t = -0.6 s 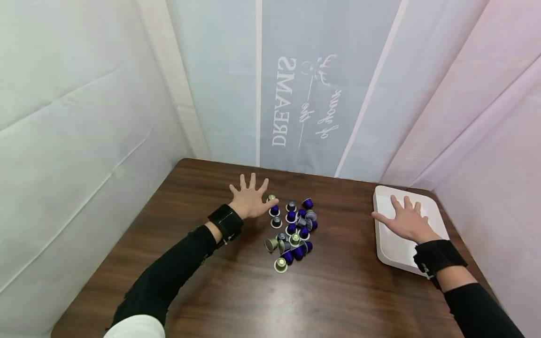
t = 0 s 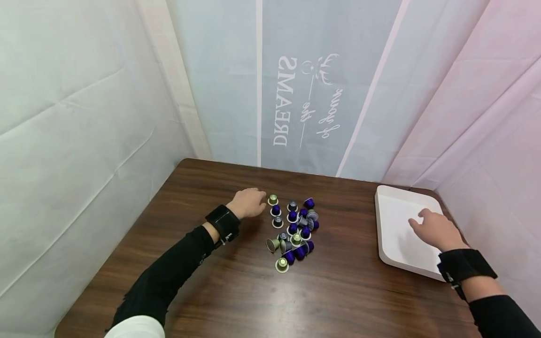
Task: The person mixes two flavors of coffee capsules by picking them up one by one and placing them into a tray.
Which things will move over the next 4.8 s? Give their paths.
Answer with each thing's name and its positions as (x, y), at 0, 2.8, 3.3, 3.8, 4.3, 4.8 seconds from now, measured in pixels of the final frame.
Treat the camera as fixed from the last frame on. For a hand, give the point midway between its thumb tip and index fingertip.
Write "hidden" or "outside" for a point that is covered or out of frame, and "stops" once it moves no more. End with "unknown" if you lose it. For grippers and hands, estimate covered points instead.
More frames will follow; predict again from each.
white rectangular tray: (411, 231) (372, 246) (367, 248) (364, 248) stops
green coffee capsule: (273, 245) (271, 245) (274, 239) (285, 228) (334, 259) (348, 280)
left hand: (269, 200) (281, 243) (276, 244) (288, 234) (337, 264) (352, 284)
right hand: (425, 221) (415, 263) (409, 266) (407, 266) stops

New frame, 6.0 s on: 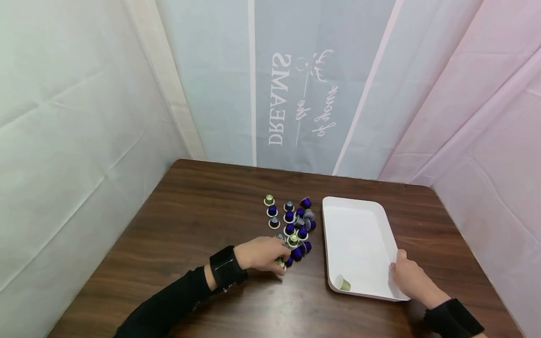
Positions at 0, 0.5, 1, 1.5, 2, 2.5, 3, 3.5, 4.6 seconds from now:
green coffee capsule: (281, 264) (278, 268) (281, 268) (311, 259) (343, 253) (340, 254) (344, 257) stops
left hand: (288, 271) (283, 274) (285, 275) (314, 264) (347, 257) (345, 259) (336, 241) (290, 207) (271, 208)

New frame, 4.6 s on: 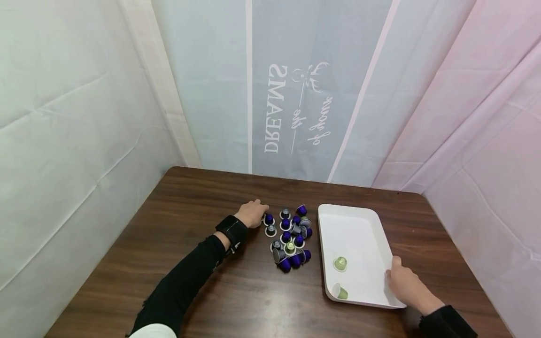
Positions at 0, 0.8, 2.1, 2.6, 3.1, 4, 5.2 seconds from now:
green coffee capsule: hidden (269, 214) (329, 236) (337, 250) (343, 253) stops
left hand: (267, 215) (273, 216) (335, 239) (344, 252) (340, 247) (279, 224) (267, 232)

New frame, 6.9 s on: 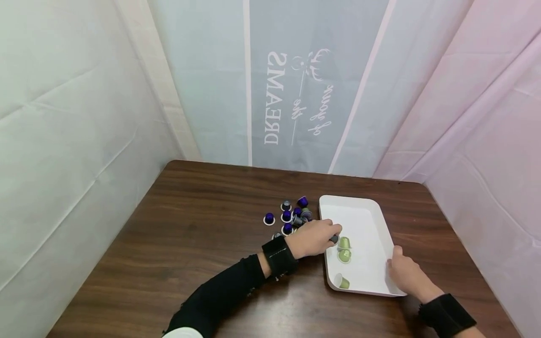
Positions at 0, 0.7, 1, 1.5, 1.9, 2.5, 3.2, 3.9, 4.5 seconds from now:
gray coffee capsule: (334, 238) (340, 249) (339, 251) (338, 253) (331, 250) stops
dark blue coffee capsule: (269, 219) (269, 219) (269, 219) (269, 219) (269, 219) (269, 221) (270, 223) (286, 221) (316, 232)
left hand: (342, 243) (349, 255) (347, 255) (346, 251) (326, 233) (276, 219) (276, 221) (290, 223) (324, 235)

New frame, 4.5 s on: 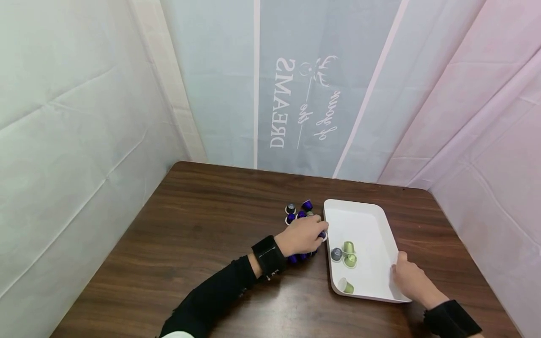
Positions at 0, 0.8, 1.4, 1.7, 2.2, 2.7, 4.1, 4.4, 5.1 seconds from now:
dark blue coffee capsule: (322, 235) (346, 256) (346, 259) (340, 265) stops
gray coffee capsule: (290, 209) (290, 209) (290, 209) (290, 209) (290, 209) (290, 211) (280, 214) (290, 217) (318, 227)
left hand: (329, 238) (355, 261) (354, 263) (353, 260) (327, 239) (293, 212) (285, 212) (285, 212) (322, 227)

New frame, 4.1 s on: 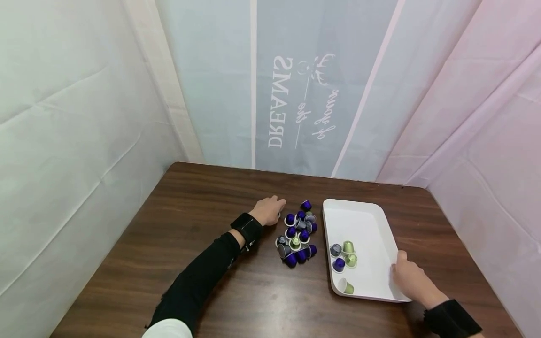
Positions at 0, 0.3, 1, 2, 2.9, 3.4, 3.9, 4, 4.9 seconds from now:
gray coffee capsule: (279, 214) (289, 218) (318, 227) (349, 257) (367, 283) stops
left hand: (284, 213) (284, 213) (322, 227) (355, 263) (355, 264) (326, 232) (299, 218) (299, 220) (292, 217)

